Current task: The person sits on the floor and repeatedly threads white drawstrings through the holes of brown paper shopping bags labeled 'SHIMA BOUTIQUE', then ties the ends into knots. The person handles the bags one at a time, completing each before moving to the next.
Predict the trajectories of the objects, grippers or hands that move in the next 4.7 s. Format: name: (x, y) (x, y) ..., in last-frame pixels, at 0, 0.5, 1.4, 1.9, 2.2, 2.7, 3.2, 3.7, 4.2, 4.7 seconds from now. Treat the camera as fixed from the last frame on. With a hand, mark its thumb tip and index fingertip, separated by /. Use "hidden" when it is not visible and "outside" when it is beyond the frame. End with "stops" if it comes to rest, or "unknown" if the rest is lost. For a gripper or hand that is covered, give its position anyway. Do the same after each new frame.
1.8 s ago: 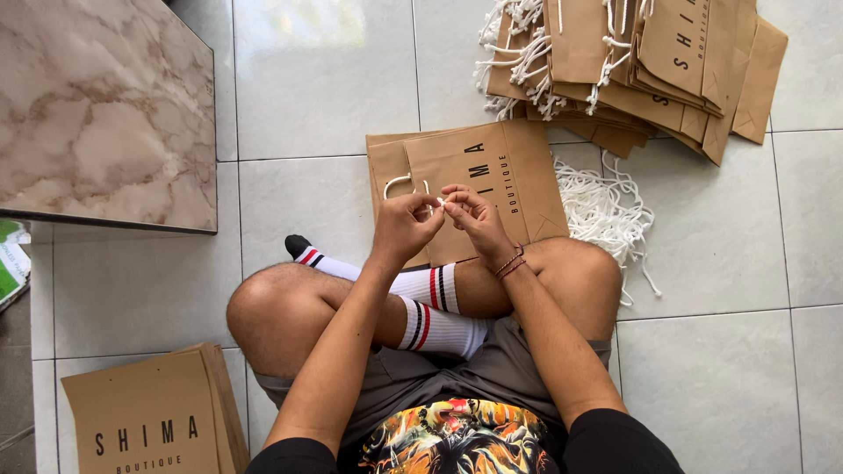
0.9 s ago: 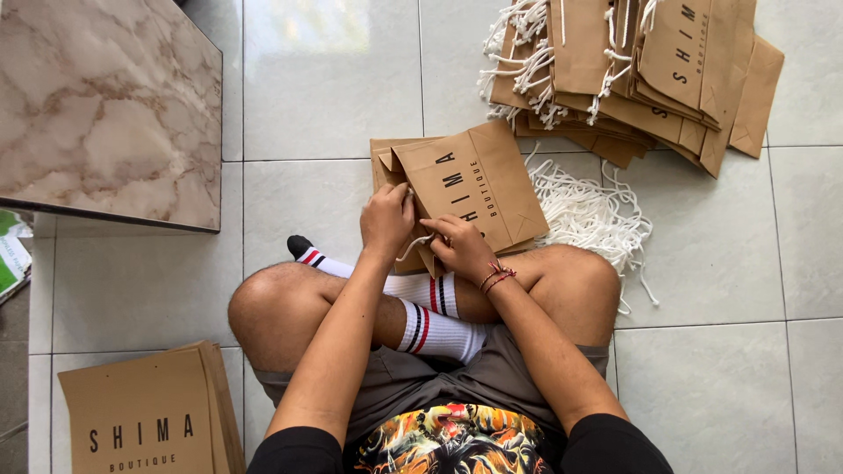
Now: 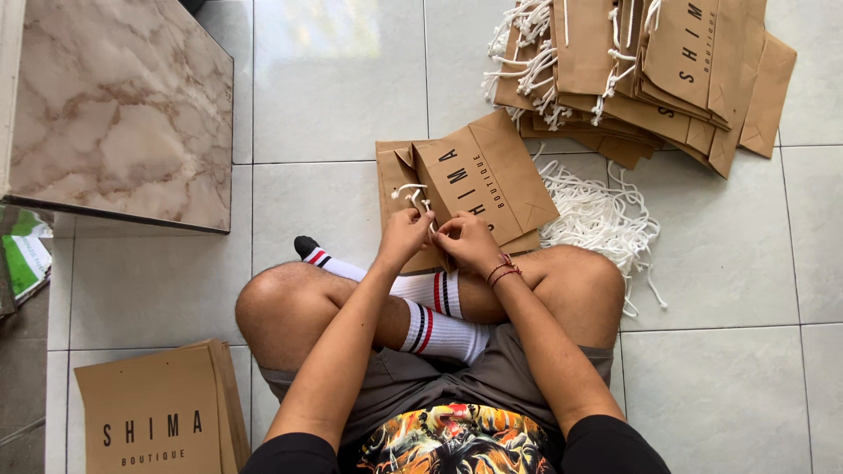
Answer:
brown SHIMA paper bag: (482, 184) (472, 185) (499, 149) (678, 56) stops
brown SHIMA paper bag: (389, 171) (389, 171) (389, 171) (462, 199) (459, 204) (479, 204) (479, 202) (479, 202) (479, 206) (489, 202)
white drawstring: (429, 224) (426, 237) (421, 175) (637, 40) stops
white drawstring: hidden hidden hidden hidden (552, 194) (542, 179) (515, 215) (513, 217) (508, 222) (505, 214)
left hand: (433, 212)/(430, 223) (416, 219)/(400, 193) (351, 171)/(379, 172) (423, 223)/(390, 205) (408, 228)/(386, 208) (426, 226)/(409, 203) (450, 206)/(446, 202) (439, 210)/(426, 197) (419, 210)/(409, 194) (443, 215)/(441, 186)
right hand: (440, 235)/(439, 234) (437, 272)/(438, 267) (505, 237)/(551, 223) (552, 188)/(547, 174) (540, 210)/(535, 213) (513, 180)/(515, 177) (451, 207)/(449, 199) (443, 212)/(442, 206) (438, 215)/(440, 214) (453, 190)/(452, 191)

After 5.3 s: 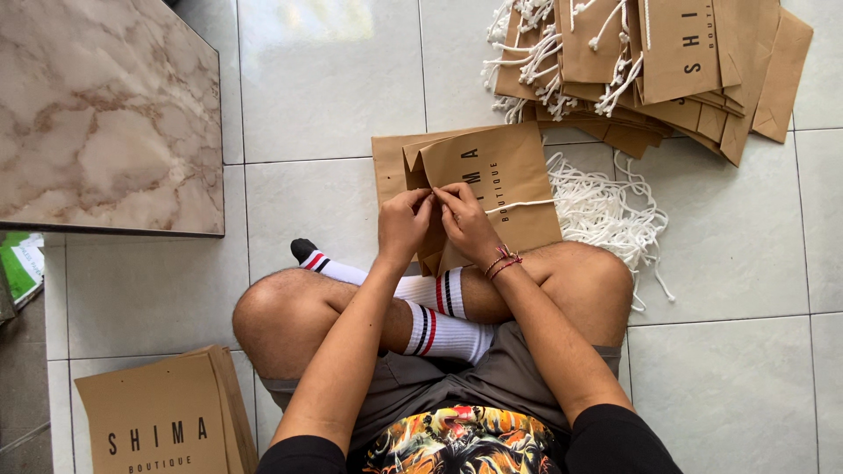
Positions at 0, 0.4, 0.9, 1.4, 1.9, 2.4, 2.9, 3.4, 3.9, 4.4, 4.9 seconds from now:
white drawstring: (501, 208) (499, 212) (423, 196) (438, 204) (450, 216) (438, 192) (441, 194) (429, 188) (508, 164) (449, 199) (450, 198)
left hand: (431, 197)/(432, 193) (422, 201)/(418, 201) (386, 168)/(393, 175) (433, 209)/(431, 188) (433, 197)/(432, 189) (436, 203)/(438, 204) (448, 203)/(446, 198) (433, 197)/(432, 192) (410, 203)/(402, 199) (436, 183)/(455, 205) (457, 216)/(452, 209)
right hand: (445, 207)/(432, 189) (449, 204)/(437, 182) (434, 210)/(432, 183) (441, 210)/(440, 197) (451, 210)/(442, 208) (444, 204)/(443, 207) (453, 198)/(451, 197) (438, 189)/(440, 177) (603, 156)/(608, 146) (445, 221)/(447, 211) (455, 221)/(455, 221)

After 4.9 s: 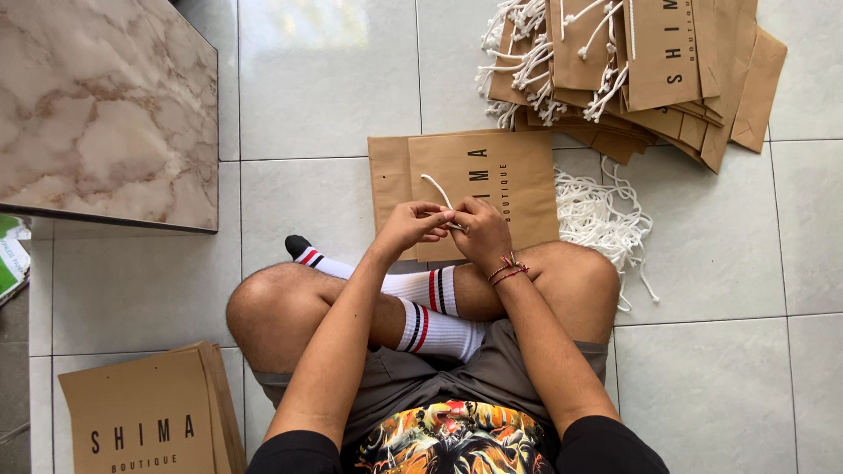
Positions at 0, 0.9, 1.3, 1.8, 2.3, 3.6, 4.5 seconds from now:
white drawstring: (444, 199) (440, 200) (444, 196) (442, 195) (443, 194) (422, 221) (434, 208)
left hand: (451, 216)/(446, 210) (440, 218)/(439, 210) (436, 212)/(429, 199) (420, 218)/(414, 210) (424, 217)/(422, 214) (411, 191)/(419, 198) (440, 217)/(440, 218)
right hand: (448, 222)/(449, 221) (444, 232)/(430, 199) (438, 218)/(441, 209) (436, 223)/(437, 222) (434, 226)/(435, 224) (429, 243)/(421, 217) (446, 216)/(440, 215)

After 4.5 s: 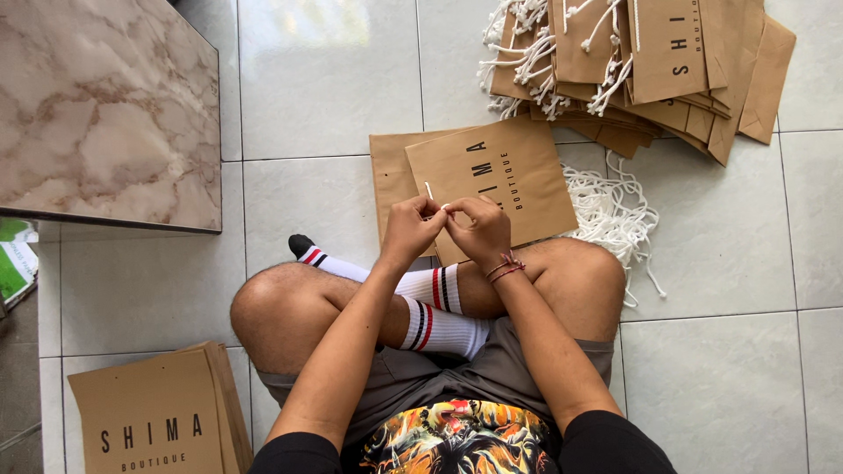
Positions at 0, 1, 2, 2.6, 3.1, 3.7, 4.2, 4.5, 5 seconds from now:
brown SHIMA paper bag: (491, 190) (491, 190) (485, 192) (448, 192) (459, 198) (469, 199) stops
white drawstring: (437, 204) (452, 197) (422, 195) (369, 150) (383, 161) stops
white drawstring: hidden hidden hidden (544, 197) (531, 164) (507, 197) (510, 206) (513, 205) (507, 208)
left hand: (444, 212)/(443, 214) (453, 212)/(450, 207) (418, 215)/(416, 206) (388, 193)/(378, 182) (404, 213)/(398, 201) (411, 205)/(392, 182) (448, 206)/(448, 197) (439, 208)/(427, 191) (417, 207)/(395, 187)
right hand: (450, 211)/(444, 211) (456, 200)/(453, 203) (558, 190)/(554, 180) (545, 207)/(541, 201) (515, 170)/(508, 161) (465, 199)/(456, 193) (452, 213)/(450, 203) (442, 212)/(442, 205) (446, 207)/(447, 207)

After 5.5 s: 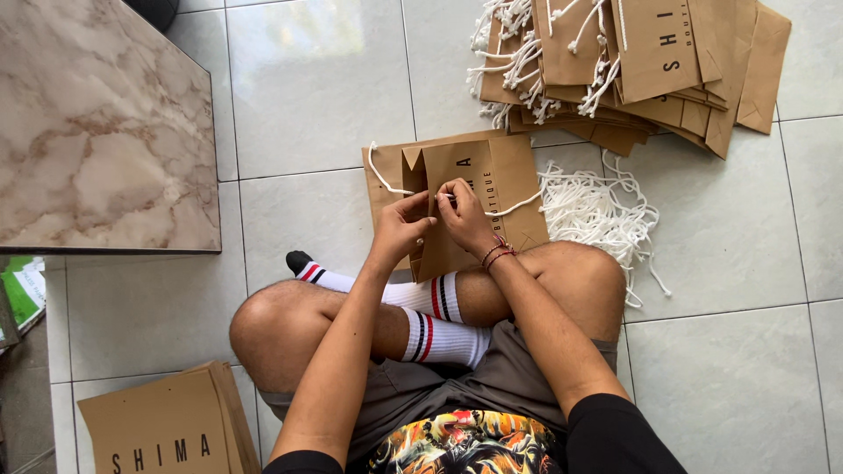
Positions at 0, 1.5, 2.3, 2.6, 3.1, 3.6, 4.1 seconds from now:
brown SHIMA paper bag: (477, 204) (465, 203) (464, 205) stops
white drawstring: (503, 212) (422, 212) (436, 218) (433, 216) (439, 217) (426, 199) (412, 201)
left hand: (438, 221)/(431, 189) (412, 196)/(421, 198) (436, 212)/(434, 213) (429, 211)/(432, 209) (437, 214)/(437, 208) (428, 207)/(428, 199) (403, 211)/(399, 194)
right hand: (442, 194)/(441, 196) (423, 220)/(422, 198) (439, 219)/(430, 209) (436, 208)/(435, 209) (445, 206)/(443, 204) (419, 217)/(417, 195) (435, 206)/(425, 200)

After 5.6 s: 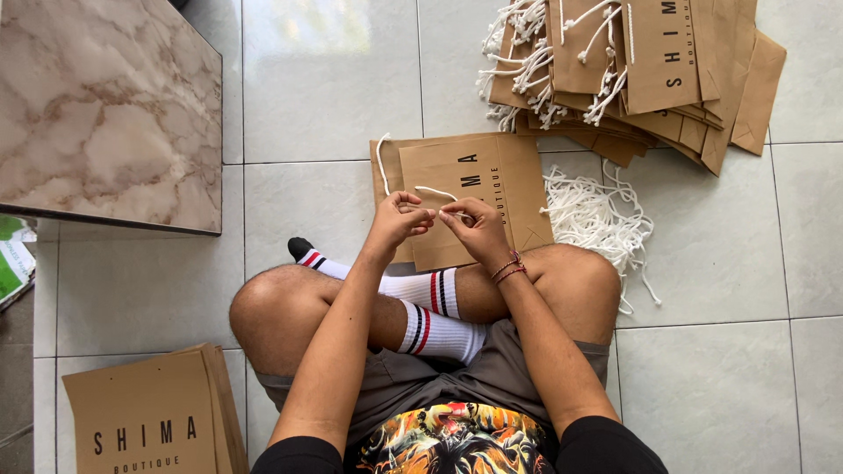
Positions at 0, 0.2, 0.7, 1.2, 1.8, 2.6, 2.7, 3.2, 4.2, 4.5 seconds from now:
white drawstring: (445, 198) (447, 200) (447, 200) (459, 204) (455, 199) (419, 209) (425, 208) (431, 215) (440, 202) (441, 206)
left hand: (433, 214)/(418, 202) (444, 217)/(441, 212) (438, 216)/(437, 212) (426, 231)/(416, 232) (428, 220)/(428, 224) (415, 200)/(419, 196) (421, 195)/(427, 188) (436, 216)/(433, 206) (440, 211)/(442, 205) (433, 208)/(436, 205)
right hand: (441, 216)/(440, 210) (439, 216)/(440, 213) (437, 218)/(438, 212) (433, 230)/(437, 229) (432, 232)/(431, 231) (426, 253)/(426, 228) (423, 253)/(424, 229) (444, 216)/(443, 201) (451, 213)/(443, 205) (453, 216)/(449, 197)

